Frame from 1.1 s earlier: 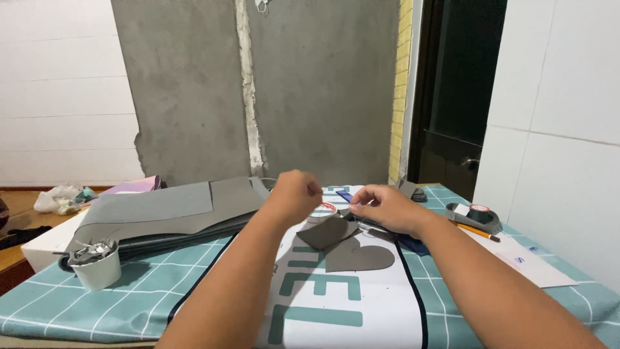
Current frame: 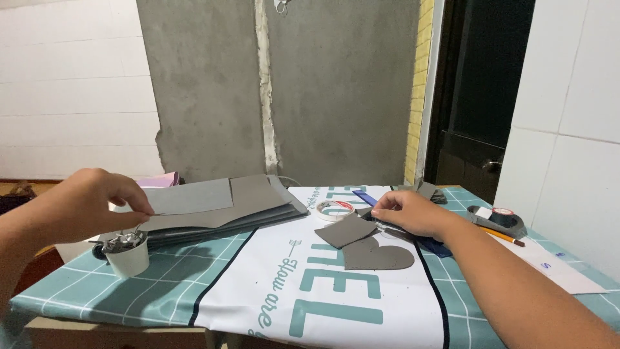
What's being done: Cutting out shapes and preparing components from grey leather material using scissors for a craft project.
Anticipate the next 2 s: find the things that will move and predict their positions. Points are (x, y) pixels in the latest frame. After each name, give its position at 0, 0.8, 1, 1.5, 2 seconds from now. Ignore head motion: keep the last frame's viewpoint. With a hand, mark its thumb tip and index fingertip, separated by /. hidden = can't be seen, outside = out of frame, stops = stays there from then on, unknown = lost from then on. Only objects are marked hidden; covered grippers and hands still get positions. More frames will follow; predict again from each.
small thin grey leather scrap: (157, 213) (144, 226) (141, 229) (134, 236) (133, 230)
left hand: (142, 219)/(147, 220) (139, 241)/(142, 245) (133, 234)/(139, 242) (120, 242)/(129, 241) (121, 223)/(133, 225)

